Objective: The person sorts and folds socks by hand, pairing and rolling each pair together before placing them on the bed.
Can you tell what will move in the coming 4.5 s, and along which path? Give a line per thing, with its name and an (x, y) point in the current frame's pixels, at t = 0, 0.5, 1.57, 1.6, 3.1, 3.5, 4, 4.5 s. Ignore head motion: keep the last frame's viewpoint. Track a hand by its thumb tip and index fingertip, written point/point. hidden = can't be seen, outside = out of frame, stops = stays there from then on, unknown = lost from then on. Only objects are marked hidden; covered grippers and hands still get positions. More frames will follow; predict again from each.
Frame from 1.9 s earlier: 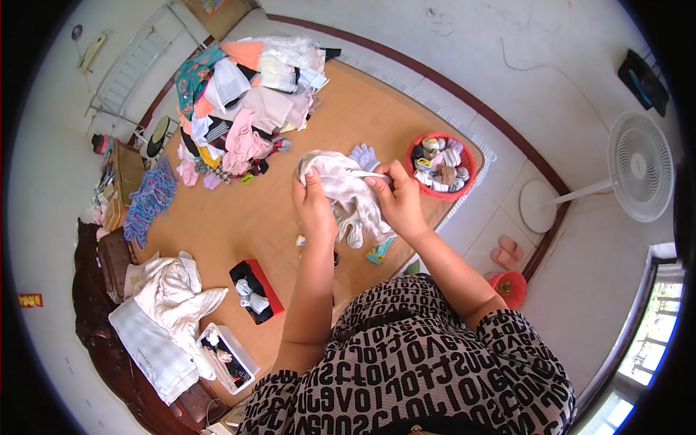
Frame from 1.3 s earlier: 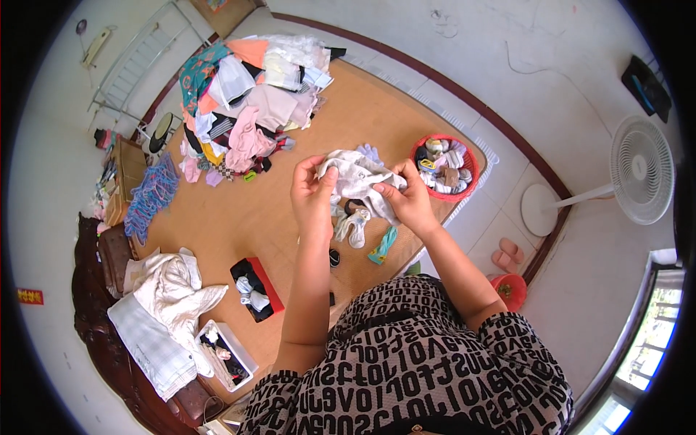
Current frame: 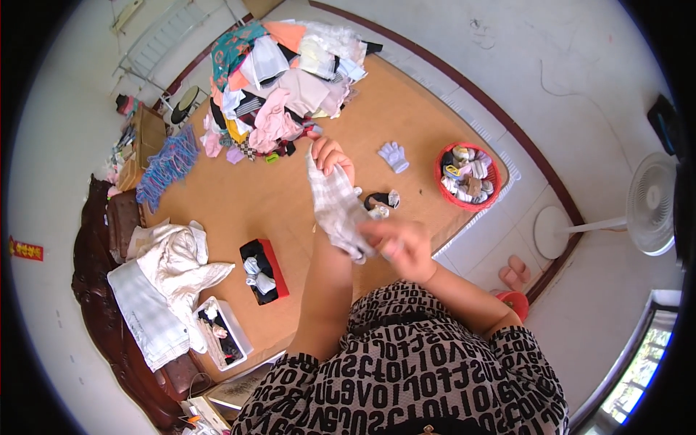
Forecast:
white patterned sock pair: (338, 209) (357, 180) (358, 179) (361, 179) (404, 192) (414, 188) (399, 207) (400, 217)
left hand: (310, 142)/(309, 133) (288, 142)/(297, 138) (303, 136)/(308, 132) (308, 136)/(313, 132) (412, 205)/(409, 188) (413, 220)/(409, 206) (399, 187)/(392, 190) (396, 185)/(403, 185)
right hand: (369, 257)/(363, 237) (386, 211)/(383, 202) (378, 225)/(389, 224) (381, 222)/(392, 215) (407, 169)/(409, 162) (424, 160)/(420, 157) (409, 187)/(401, 176) (424, 196)/(407, 193)

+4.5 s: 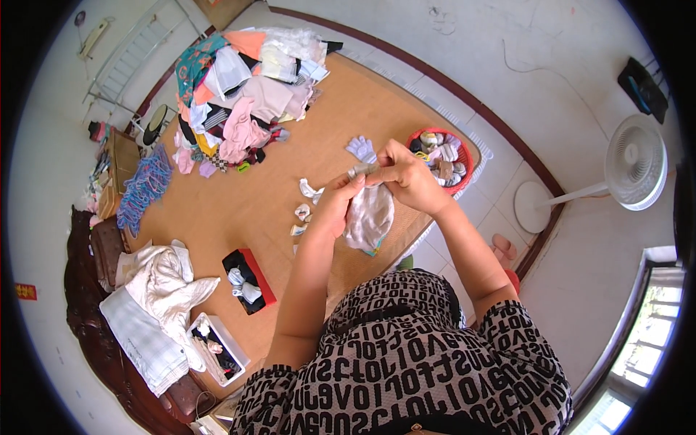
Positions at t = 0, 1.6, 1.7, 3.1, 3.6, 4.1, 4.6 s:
white patterned sock pair: (369, 207) (370, 187) (370, 187) (368, 171) (363, 170) (356, 172) (351, 180)
left hand: (361, 175)/(369, 175) (363, 170)/(369, 177) (362, 170)/(369, 177) (370, 181)/(369, 181) (361, 180)/(361, 178) (348, 180)/(350, 178) (344, 184)/(337, 176)
right hand: (391, 182)/(372, 181) (374, 177)/(376, 169) (375, 176)/(377, 167) (379, 167)/(385, 158) (374, 176)/(376, 161) (365, 184)/(368, 168) (362, 188)/(366, 179)

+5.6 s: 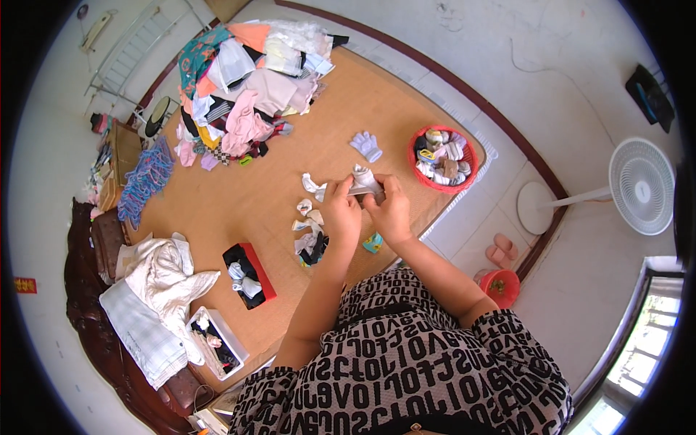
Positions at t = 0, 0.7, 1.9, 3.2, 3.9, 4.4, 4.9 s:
white patterned sock pair: (365, 183) (364, 203) (367, 195) (359, 199) (362, 216) (365, 190) (457, 170)
left hand: (346, 196)/(349, 175) (341, 188)/(344, 186) (360, 201)/(360, 183) (356, 202)/(354, 183) (358, 199)/(370, 201) (365, 200)/(363, 188) (407, 205)/(408, 205)
right hand: (370, 193)/(375, 178) (371, 199)/(359, 194) (382, 188)/(382, 182) (382, 192)/(382, 181) (369, 179)/(369, 186) (367, 198)/(369, 177) (447, 169)/(455, 167)

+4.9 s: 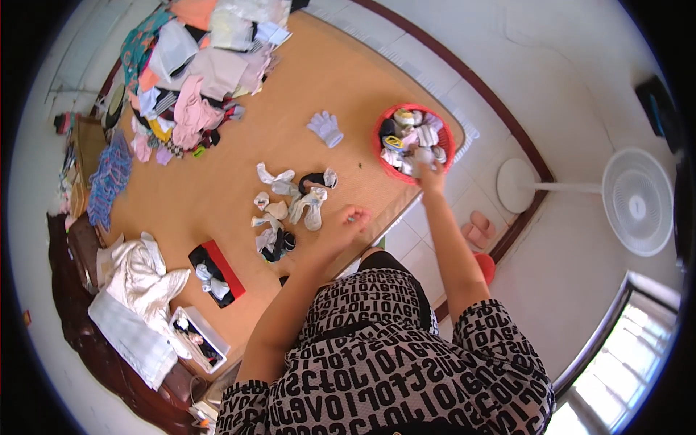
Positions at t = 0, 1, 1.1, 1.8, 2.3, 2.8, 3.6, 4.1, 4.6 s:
grey-green sock: (284, 188) (284, 188) (284, 188) (268, 220) (284, 268) (284, 289) (275, 307) (277, 314) (279, 306)
black sock with white cuff: (278, 245) (278, 245) (278, 245) (278, 245) (278, 245) (278, 245) (272, 236) (297, 209) (280, 217)
white sock with yellow-green markings: (302, 203) (302, 203) (302, 203) (302, 203) (302, 203) (302, 203) (302, 203) (302, 203) (320, 219)
left hand: (359, 218)/(361, 215) (331, 240)/(332, 239) (332, 247)/(333, 246) (302, 258)/(313, 253) (287, 266)/(294, 257) (259, 296)/(265, 286) (266, 309)/(272, 302) (267, 315)/(274, 309) (271, 307)/(277, 300)
right hand: (411, 159)/(421, 154) (318, 206)/(314, 204) (316, 215)/(313, 211) (281, 225)/(280, 225) (302, 278)/(301, 276) (317, 277)/(317, 270) (287, 239)/(284, 236) (315, 229)/(313, 223) (337, 231)/(337, 224)

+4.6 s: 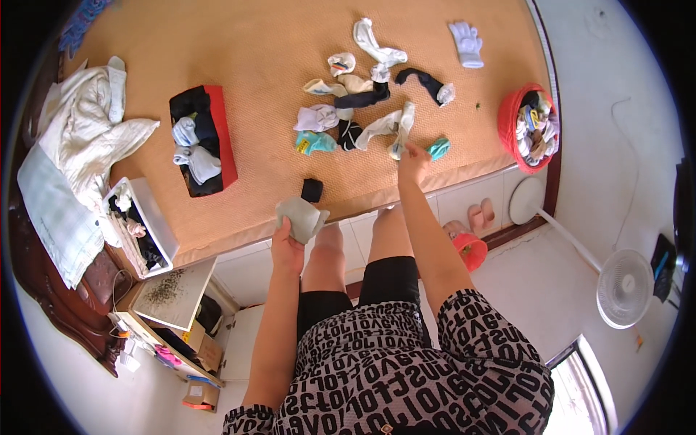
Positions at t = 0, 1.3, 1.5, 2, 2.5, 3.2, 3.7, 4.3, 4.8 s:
grey-green sock: (300, 217) (326, 179) (336, 169) (334, 131) stops
white sock with yellow-green markings: (403, 129) (423, 127) stops
off-white sock: (378, 127) (391, 124) (398, 132) (384, 151) (373, 188) (369, 206) (381, 204) (374, 209) (384, 196)
left hand: (286, 216)/(294, 206) (307, 178)/(317, 169) (318, 166)/(329, 157) (379, 176)/(370, 162) (363, 182)/(370, 187) (354, 199)/(348, 190) (377, 211)/(374, 199) (374, 203)/(377, 195) (368, 186)/(372, 183)
right hand: (406, 153)/(410, 145) (394, 121)/(393, 119) (411, 123)/(403, 121) (400, 148)/(391, 146) (385, 184)/(385, 179) (375, 213)/(374, 197) (402, 202)/(400, 193) (386, 206)/(380, 193) (405, 186)/(384, 182)

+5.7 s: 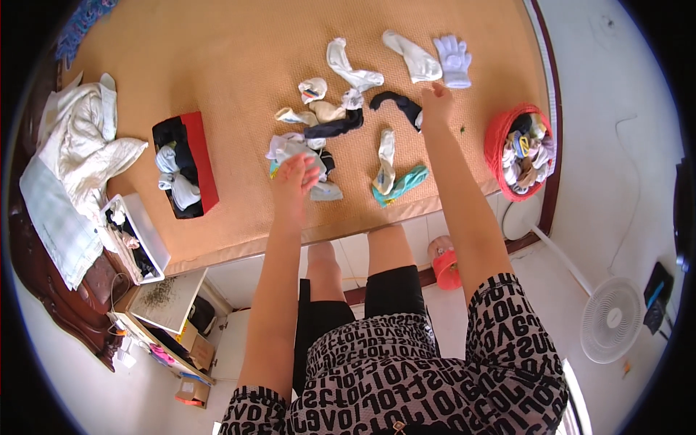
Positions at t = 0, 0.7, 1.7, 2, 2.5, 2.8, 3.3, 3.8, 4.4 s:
long white sock: (349, 71) (363, 112) (377, 256) (360, 252) (381, 267) (367, 274) (371, 261) (399, 256) (403, 175)
left hand: (303, 160)/(306, 156) (342, 163)/(344, 160) (346, 240)/(358, 223) (336, 222)/(327, 210) (368, 260)/(356, 247) (339, 232)/(326, 222) (348, 224)/(349, 211) (353, 191)/(356, 184) (289, 127)/(296, 130)
right hand: (426, 88)/(427, 84) (370, 137)/(368, 123) (408, 208)/(393, 202) (369, 265)/(373, 236) (406, 238)/(405, 228) (373, 279)/(376, 244) (385, 257)/(373, 228) (460, 229)/(405, 209) (472, 166)/(472, 162)

